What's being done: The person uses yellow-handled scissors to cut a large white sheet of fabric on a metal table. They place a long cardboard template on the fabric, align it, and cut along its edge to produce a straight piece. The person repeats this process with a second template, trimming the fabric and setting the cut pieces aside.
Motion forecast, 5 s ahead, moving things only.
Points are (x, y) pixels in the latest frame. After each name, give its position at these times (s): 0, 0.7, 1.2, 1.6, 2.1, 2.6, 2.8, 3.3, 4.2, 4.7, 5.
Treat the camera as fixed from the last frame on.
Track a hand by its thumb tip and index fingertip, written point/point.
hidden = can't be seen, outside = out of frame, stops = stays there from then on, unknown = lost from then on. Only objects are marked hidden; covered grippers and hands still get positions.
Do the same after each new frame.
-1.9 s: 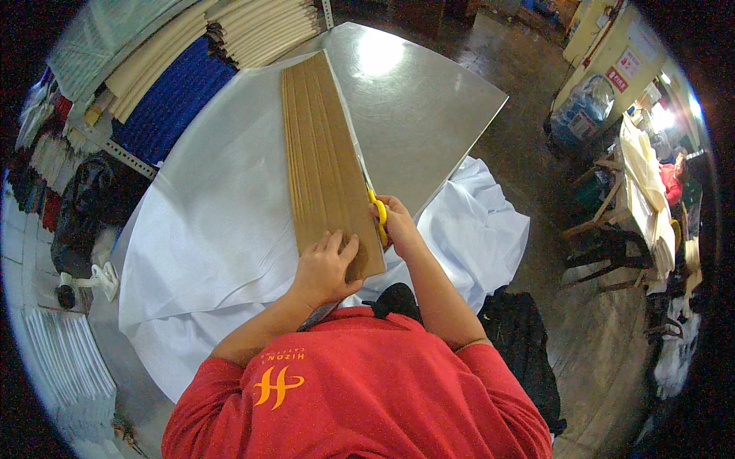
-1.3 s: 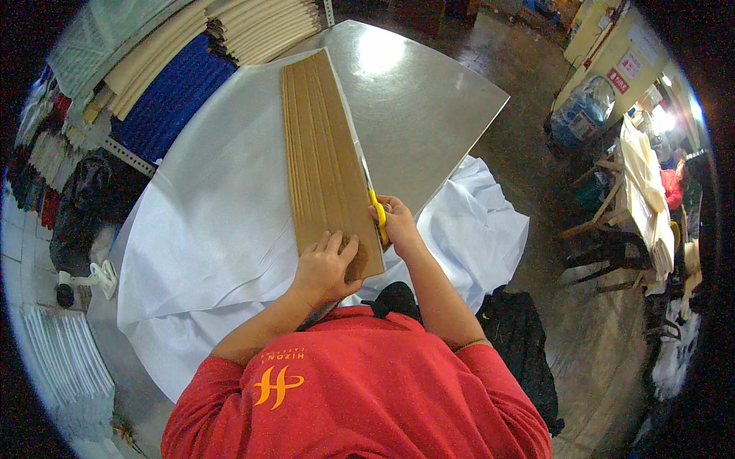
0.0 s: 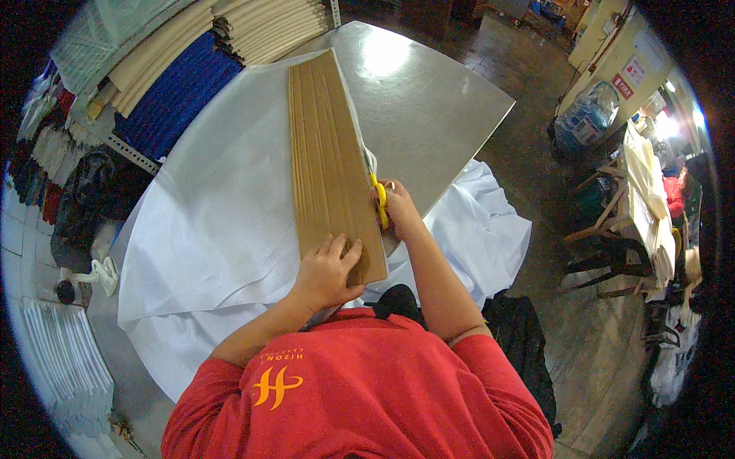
yellow-handled scissors: (378, 189) (375, 178) (375, 179) (373, 169) (370, 162) (373, 158) (371, 154) (368, 149) (365, 136) (365, 137) (364, 128)
right hand: (371, 188)/(374, 184) (368, 174)/(369, 172) (366, 177)/(370, 174) (367, 166)/(367, 165) (365, 158)/(365, 159) (368, 155)/(368, 155) (368, 150)/(366, 151) (363, 146)/(363, 146) (358, 134)/(360, 134) (358, 135)/(361, 135) (356, 127)/(359, 126)

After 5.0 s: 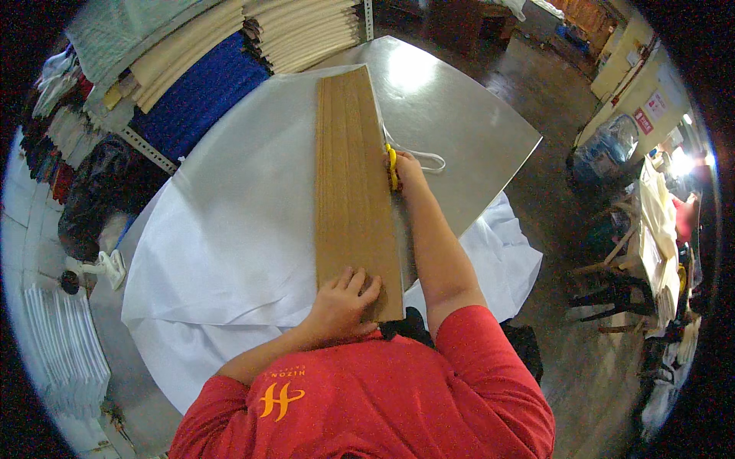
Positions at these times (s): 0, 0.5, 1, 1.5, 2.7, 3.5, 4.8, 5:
yellow-handled scissors: (392, 156) (392, 154) (433, 203) (441, 232) (546, 179) (400, 240) (369, 208) (378, 191)
long brown cardboard template: (355, 182) (353, 184) (358, 187) (294, 196) (475, 146) stops
large white fabric sheet: (246, 213) (246, 213) (246, 213) (246, 213) hidden (265, 233) stops
left hand: (372, 321)/(379, 278) (375, 321)/(378, 279) (335, 251)/(319, 217) (257, 252)/(245, 225) unknown
right hand: (384, 154)/(387, 152) (388, 152)/(385, 153) (430, 209)/(447, 185) (428, 241)/(431, 219) (528, 188)/(544, 175) (396, 255)/(408, 230) (391, 221)/(385, 198) (397, 209)/(398, 184)

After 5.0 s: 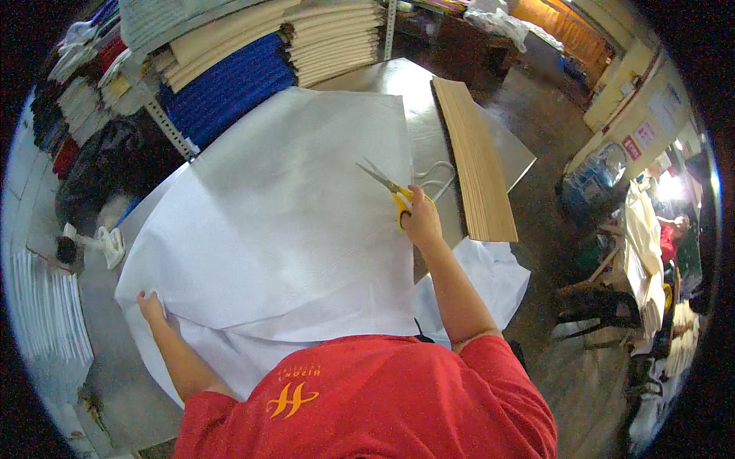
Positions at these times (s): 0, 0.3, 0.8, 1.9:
yellow-handled scissors: (395, 190) (435, 186) stops
large white fabric sheet: (281, 226) (291, 221) (304, 204) (312, 180)
left hand: (151, 292)/(141, 290) (154, 289)/(146, 285) (176, 242)/(170, 230) (351, 250)/(352, 246)
right hand: (407, 210)/(409, 188) (433, 196)/(440, 186) (438, 189)/(442, 178) (412, 242)/(408, 210)

